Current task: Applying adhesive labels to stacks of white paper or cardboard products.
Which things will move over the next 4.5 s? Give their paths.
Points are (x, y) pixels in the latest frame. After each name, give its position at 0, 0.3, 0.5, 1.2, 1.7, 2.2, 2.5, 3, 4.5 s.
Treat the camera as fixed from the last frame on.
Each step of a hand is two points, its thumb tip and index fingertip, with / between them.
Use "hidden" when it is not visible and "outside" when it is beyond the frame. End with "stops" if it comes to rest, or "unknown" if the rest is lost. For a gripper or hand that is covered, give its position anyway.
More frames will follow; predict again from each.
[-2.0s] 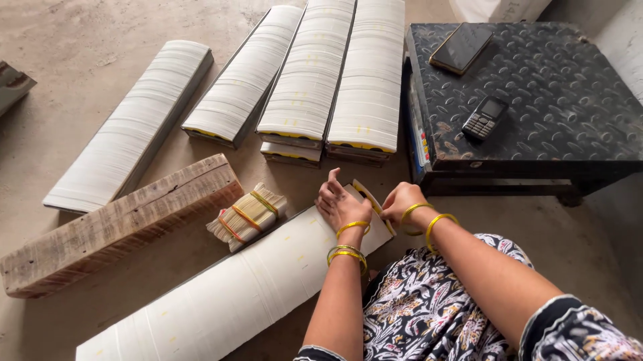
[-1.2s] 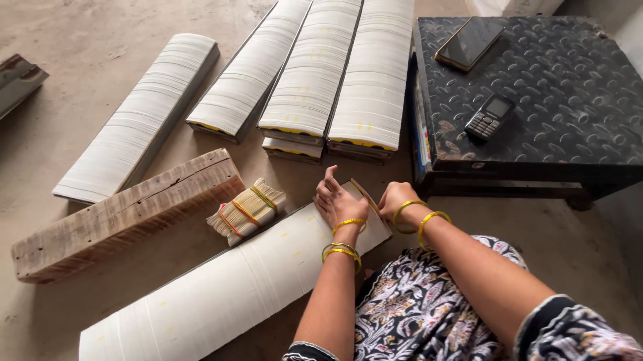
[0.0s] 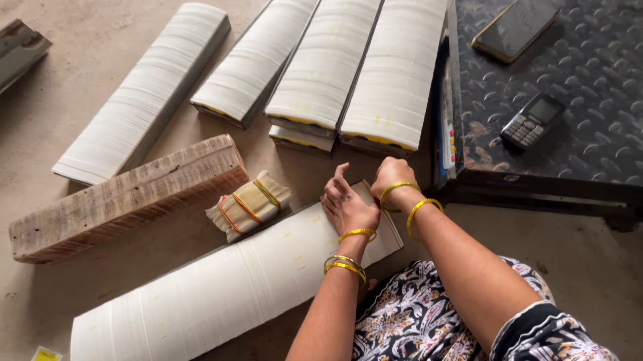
rubber-banded paper bundle: (248, 206) (248, 206) (248, 206) (248, 206) (261, 182) (309, 192) (343, 160) (380, 192) (379, 164)
left hand: (378, 198)/(344, 166) (374, 202)/(341, 166) (373, 205)/(342, 166) (346, 211)/(336, 180) (277, 204)/(255, 164) (328, 206)/(302, 171) (356, 192)/(341, 154) (386, 216)/(397, 186) (389, 194)/(400, 171)
right hand: (379, 189)/(378, 183) (389, 207)/(393, 206) (389, 214)/(391, 211) (394, 232)/(400, 233) (400, 163)/(404, 158) (427, 158)/(424, 152) (439, 145)/(434, 138) (490, 115)/(480, 113) (536, 104)/(523, 101)

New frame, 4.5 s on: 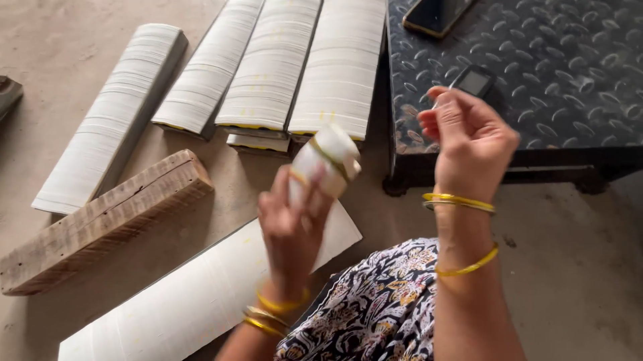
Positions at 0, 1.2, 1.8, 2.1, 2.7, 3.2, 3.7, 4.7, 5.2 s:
long metal tray packed with white paper blanks: (216, 293) (216, 293) (216, 293) (235, 283) (224, 289) (195, 299) (220, 294) stops
rubber-banded paper bundle: (321, 168) (206, 208) stops
left hand: (327, 201)/(331, 177) (352, 202)/(326, 160) (329, 214)/(307, 184) (117, 337)/(97, 329) (84, 355)/outside outside (85, 352)/(84, 360) (287, 201)/(291, 201) (289, 206)/(295, 206)
right hand: (447, 92)/(437, 91) (359, 174)/(354, 179) (342, 209)/(347, 206) (338, 203)/(352, 193) (344, 205)/(352, 194) (337, 221)/(344, 194) (348, 193)/(358, 190) (351, 204)/(353, 209) (346, 205)/(348, 209)

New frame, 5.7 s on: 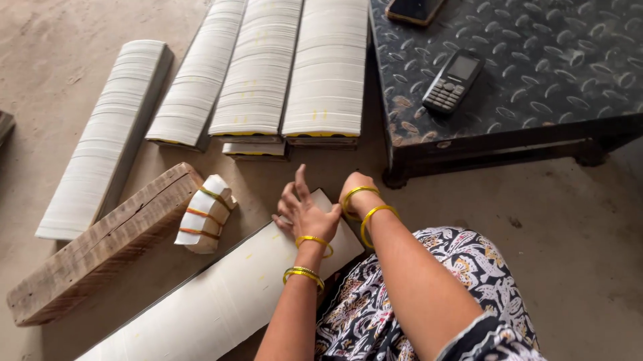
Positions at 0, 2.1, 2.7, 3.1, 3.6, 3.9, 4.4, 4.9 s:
left hand: (339, 208)/(299, 166) outside outside outside outside outside outside outside
right hand: (342, 205)/(353, 197) (359, 238)/(341, 234) (249, 294)/(205, 290) outside outside outside outside outside

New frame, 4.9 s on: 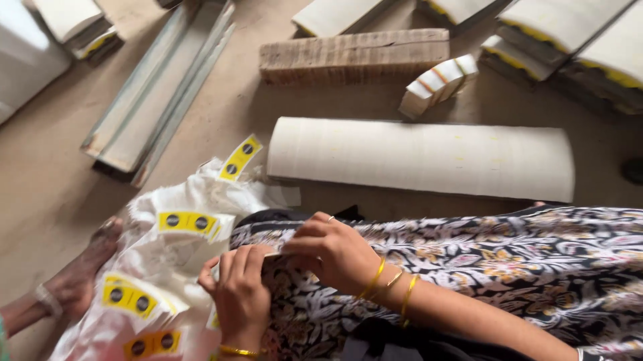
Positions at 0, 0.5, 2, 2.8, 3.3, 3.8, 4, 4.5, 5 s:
thin stack of yellow printed labels: (273, 257) (403, 192) (569, 165) (545, 171) (534, 174) (549, 168) (558, 169) (553, 158) (552, 158)
left hand: (253, 267)/(266, 250) (381, 179)/(389, 177) (569, 151)/(563, 86) (568, 149)/(557, 89) (562, 149)/(558, 89) (557, 153)/(537, 91) (558, 156)/(537, 94) (568, 156)/(543, 102) (581, 163)/(541, 99)
right hand: (297, 262)/(286, 252) (411, 190)/(411, 177) (580, 146)/(582, 145) (542, 148)/(545, 154) (531, 158)/(533, 158) (549, 171)/(544, 175) (554, 196)/(557, 180) (552, 192)/(565, 171) (549, 191)/(569, 173)

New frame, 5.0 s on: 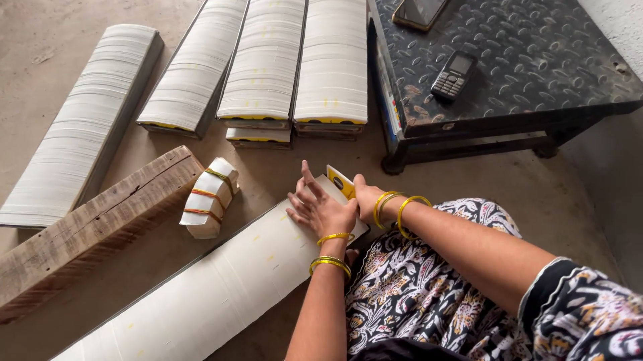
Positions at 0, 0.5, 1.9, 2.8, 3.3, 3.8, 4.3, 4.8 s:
thin stack of yellow printed labels: (345, 188) (342, 189) (352, 190) (358, 201) (359, 198) stops
left hand: (360, 190)/(302, 164) (357, 201)/(294, 171) (353, 205)/(295, 170) (352, 190)/(303, 157) (350, 183)/(301, 158) (354, 192)/(301, 158) (355, 193)/(298, 160) (354, 185)/(299, 155)
right hand: (360, 212)/(361, 190) (357, 216)/(360, 193) (370, 225)/(375, 222) (345, 182)/(346, 176) (343, 179)/(342, 179) (372, 204)/(372, 198) (372, 213)/(372, 210) (350, 176)/(351, 170)

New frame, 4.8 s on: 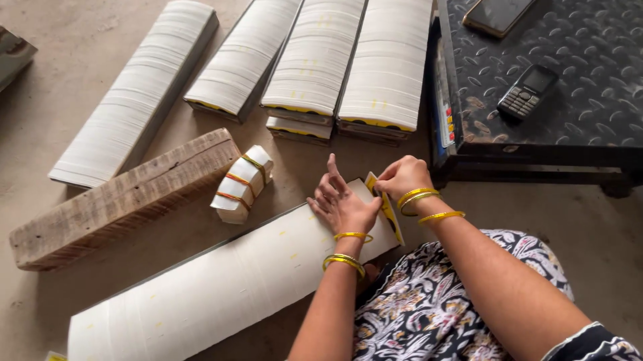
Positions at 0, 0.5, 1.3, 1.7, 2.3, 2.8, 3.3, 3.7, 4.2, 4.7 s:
left hand: (380, 195)/(328, 156) (386, 193)/(332, 156) (382, 203)/(331, 159) (382, 200)/(330, 156) (379, 201)/(331, 159) (387, 202)/(336, 160) (385, 202)/(337, 162) (380, 205)/(330, 162) (381, 207)/(332, 164) (382, 210)/(330, 167)
right hand: (378, 185)/(380, 178) (375, 187)/(375, 183) (396, 222)/(396, 219) (393, 220)/(396, 215) (392, 220)/(393, 218) (379, 195)/(381, 191) (381, 195)/(385, 186) (384, 214)/(387, 211) (391, 216)/(392, 213) (400, 237)/(404, 231)

